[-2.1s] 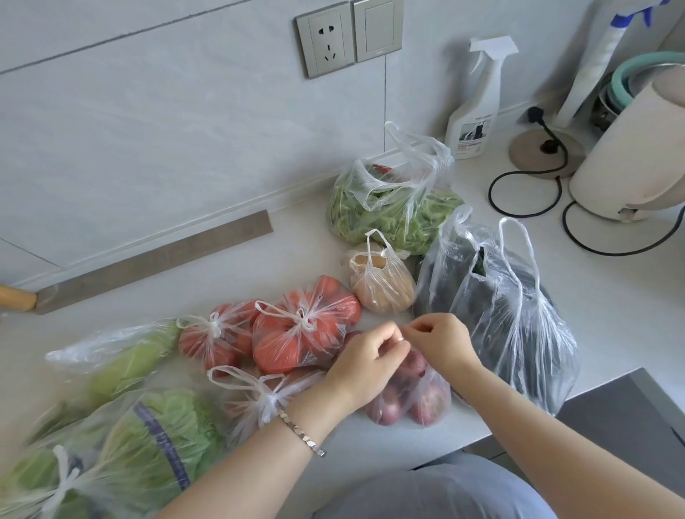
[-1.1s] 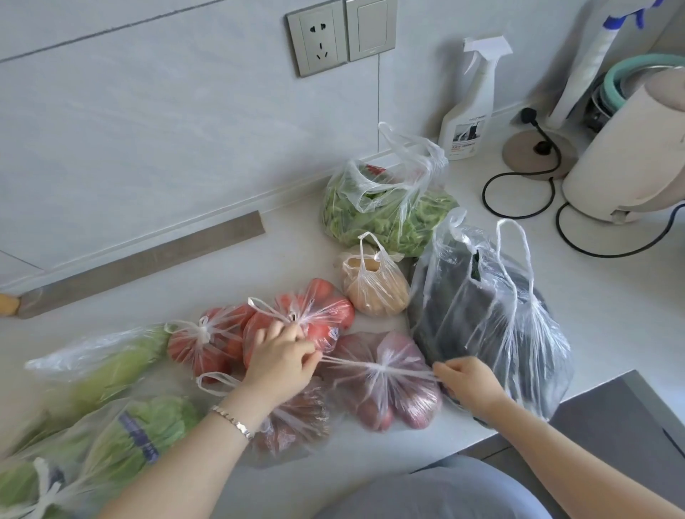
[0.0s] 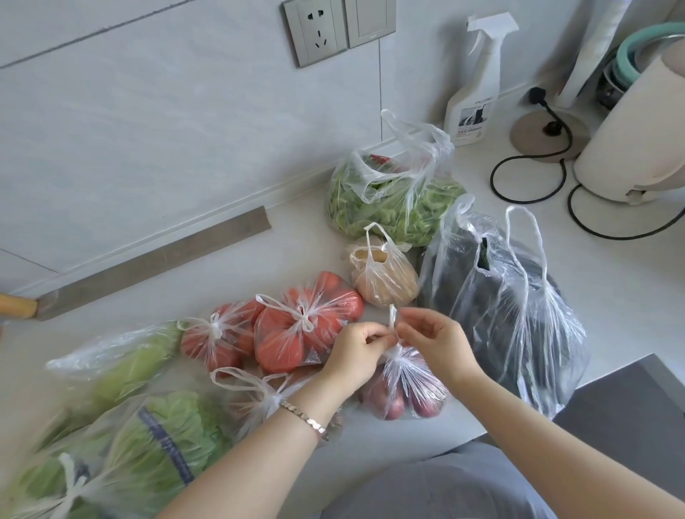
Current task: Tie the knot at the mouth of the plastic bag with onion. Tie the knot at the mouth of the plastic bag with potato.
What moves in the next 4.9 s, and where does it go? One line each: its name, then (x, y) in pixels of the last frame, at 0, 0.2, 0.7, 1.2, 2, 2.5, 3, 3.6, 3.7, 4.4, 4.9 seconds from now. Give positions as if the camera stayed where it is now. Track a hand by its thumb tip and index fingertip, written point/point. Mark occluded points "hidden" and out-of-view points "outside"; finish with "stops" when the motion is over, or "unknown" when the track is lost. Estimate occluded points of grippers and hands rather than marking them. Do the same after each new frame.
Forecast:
plastic bag of red onions: (405, 385) (399, 383) (395, 386) (398, 385) (397, 385) (393, 388) (397, 391) (400, 394) (399, 394) (394, 383) (414, 401)
left hand: (396, 333)/(400, 336) (390, 333)/(394, 339) (396, 306)/(411, 306) (380, 341)/(380, 332) (388, 346)/(390, 349) (383, 347)/(384, 355) (384, 348)/(384, 351) (384, 349)/(386, 351) (382, 350)/(384, 355) (371, 347)/(373, 351) (367, 253)/(371, 235)
right hand: (398, 327)/(394, 314) (387, 353)/(381, 361) (379, 354)/(393, 373) (391, 338)/(386, 354) (395, 338)/(389, 348) (391, 353)/(375, 343) (385, 354)/(380, 349) (391, 361)/(391, 365) (394, 363)/(396, 370) (411, 385)/(403, 392) (366, 248)/(366, 246)

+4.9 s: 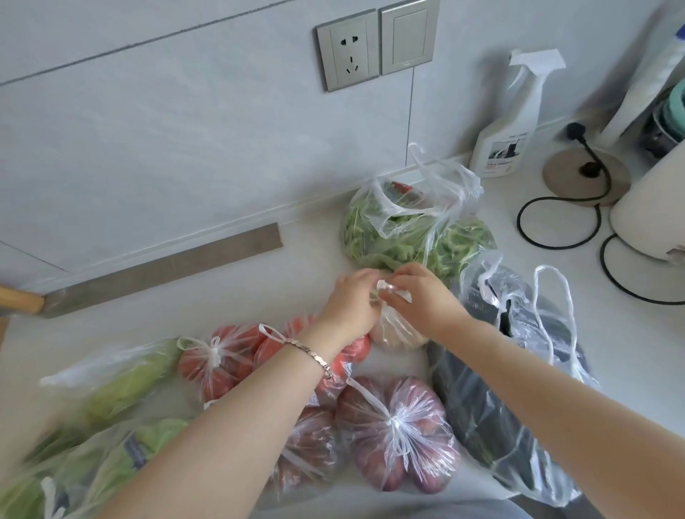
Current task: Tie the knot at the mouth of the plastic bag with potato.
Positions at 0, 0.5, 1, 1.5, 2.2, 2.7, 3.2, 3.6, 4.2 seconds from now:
plastic bag of potatoes: (396, 321) (397, 310) (387, 288) (390, 440) (389, 465) (391, 462) (398, 460) (399, 460) (394, 450)
left hand: (379, 295)/(386, 275) (370, 252)/(373, 269) (352, 228)/(357, 248) (365, 367)/(383, 369) (375, 400)/(373, 408) (384, 406)/(375, 394) (389, 412)/(365, 435) (377, 405)/(356, 432) (358, 402)/(332, 431)
right hand: (379, 293)/(379, 288) (430, 267)/(419, 284) (426, 255)/(440, 279) (389, 356)/(417, 368) (367, 407)/(371, 415) (375, 404)/(370, 418) (388, 402)/(388, 408) (397, 441)/(375, 434) (415, 408)/(421, 451)

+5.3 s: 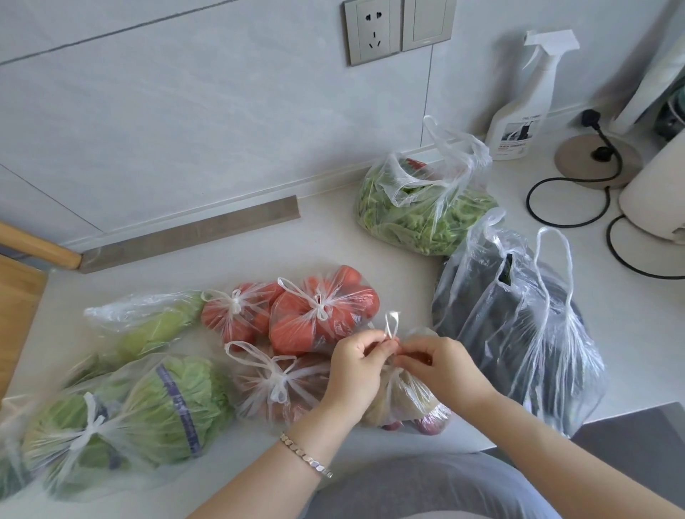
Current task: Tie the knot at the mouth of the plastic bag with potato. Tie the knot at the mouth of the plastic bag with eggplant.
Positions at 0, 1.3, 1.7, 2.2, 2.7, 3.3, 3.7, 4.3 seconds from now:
plastic bag of potatoes: (402, 395) (399, 394) (398, 394) (390, 395) (394, 397) (393, 395) (391, 393) (407, 382)
left hand: (393, 339)/(402, 349) (401, 349)/(398, 340) (402, 355)/(405, 357) (400, 355)/(397, 362) (387, 353)/(386, 358) (390, 353)/(395, 354) (370, 345)/(373, 351) (436, 274)/(439, 255)
right hand: (392, 358)/(391, 361) (393, 345)/(396, 367) (398, 347)/(399, 353) (404, 369)/(385, 363) (395, 361)/(390, 358) (398, 372)/(394, 374) (408, 395)/(407, 394) (482, 245)/(476, 243)

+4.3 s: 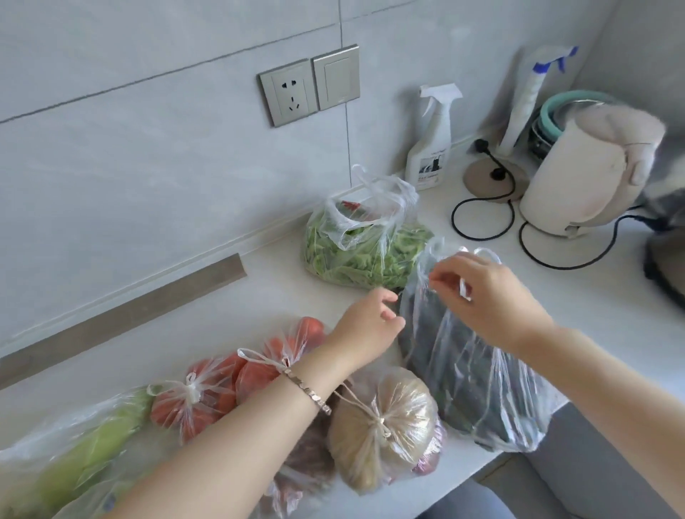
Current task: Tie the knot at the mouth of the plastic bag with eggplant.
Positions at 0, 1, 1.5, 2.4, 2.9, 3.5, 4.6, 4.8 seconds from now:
large plastic bag of long dark vegetables (eggplant): (476, 358) (573, 299) (655, 253) (554, 286) (552, 294) (541, 299) (485, 311) (510, 291)
left hand: (399, 313)/(396, 293) (442, 181)/(451, 198) (506, 192)/(523, 214) (487, 216)/(497, 213) (517, 238)/(499, 231) (508, 245)/(503, 252) (413, 294)/(401, 311) (420, 260)/(428, 268)
right hand: (435, 281)/(430, 280) (540, 207)/(558, 243) (635, 140)/(670, 181) (505, 234)/(509, 229) (499, 238)/(496, 239) (497, 239)/(501, 246) (541, 291)/(546, 305) (538, 253)/(531, 260)

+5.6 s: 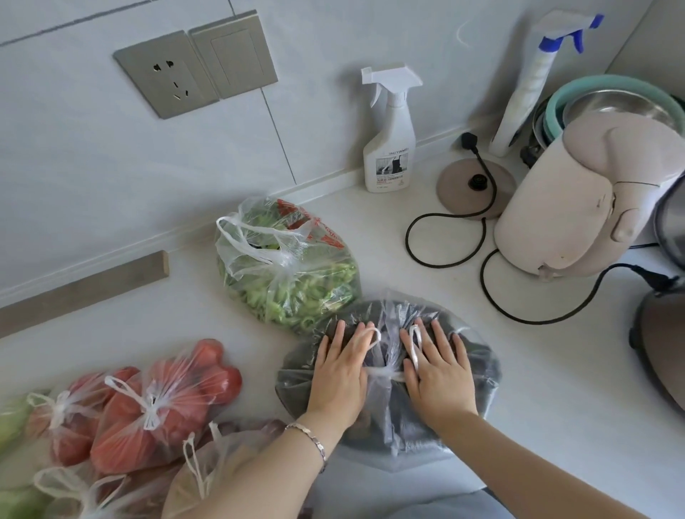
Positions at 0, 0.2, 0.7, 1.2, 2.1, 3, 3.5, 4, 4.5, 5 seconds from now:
large plastic bag of long dark vegetables (eggplant): (390, 378) (389, 377) (392, 383) (393, 386) (403, 391) (391, 385) (389, 386) (389, 387) stops
left hand: (359, 363)/(372, 324) (359, 360)/(375, 319) (354, 310)/(370, 326) (397, 338)/(396, 362) (391, 295)/(399, 303) (374, 342)/(372, 351) (373, 353)/(367, 360) (372, 353)/(373, 360) (372, 350)/(368, 352) (374, 352)/(377, 349)
right hand: (412, 351)/(409, 343) (411, 349)/(408, 345) (414, 300)/(425, 344) (399, 289)/(400, 307) (360, 350)/(374, 374) (372, 340)/(385, 326) (380, 356)/(365, 350) (385, 374)/(371, 364) (378, 354)/(371, 351) (379, 371)/(372, 371)

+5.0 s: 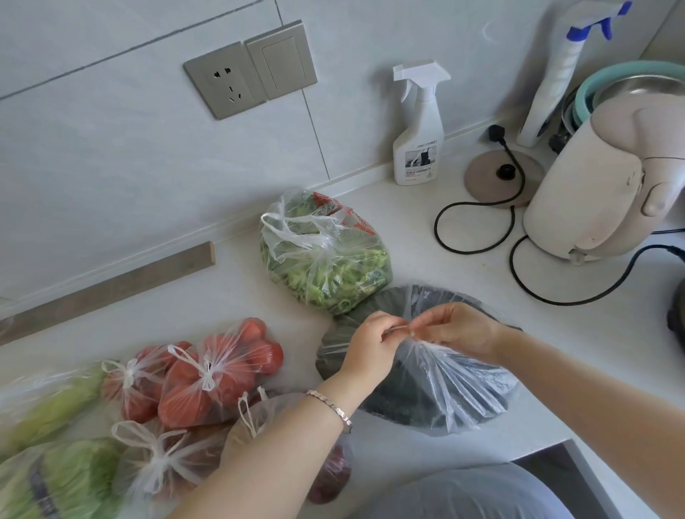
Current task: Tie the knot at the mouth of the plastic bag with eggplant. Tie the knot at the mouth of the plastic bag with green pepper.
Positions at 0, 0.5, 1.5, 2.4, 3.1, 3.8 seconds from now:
large plastic bag of long dark vegetables (eggplant): (421, 358) (423, 361) (424, 360) (401, 336) stops
plastic bag of green peppers: (325, 253) (325, 253) (325, 253) (322, 248) (344, 264) (341, 266)
left hand: (408, 323)/(410, 322) (411, 327)/(409, 334) (397, 328)/(389, 346) (284, 222)/(286, 216) (274, 193)/(304, 201) (316, 210)/(325, 216)
right hand: (412, 339)/(406, 337) (426, 343)/(417, 336) (421, 363)/(438, 376) (332, 196)/(319, 218) (341, 178)/(335, 197) (336, 201)/(328, 211)

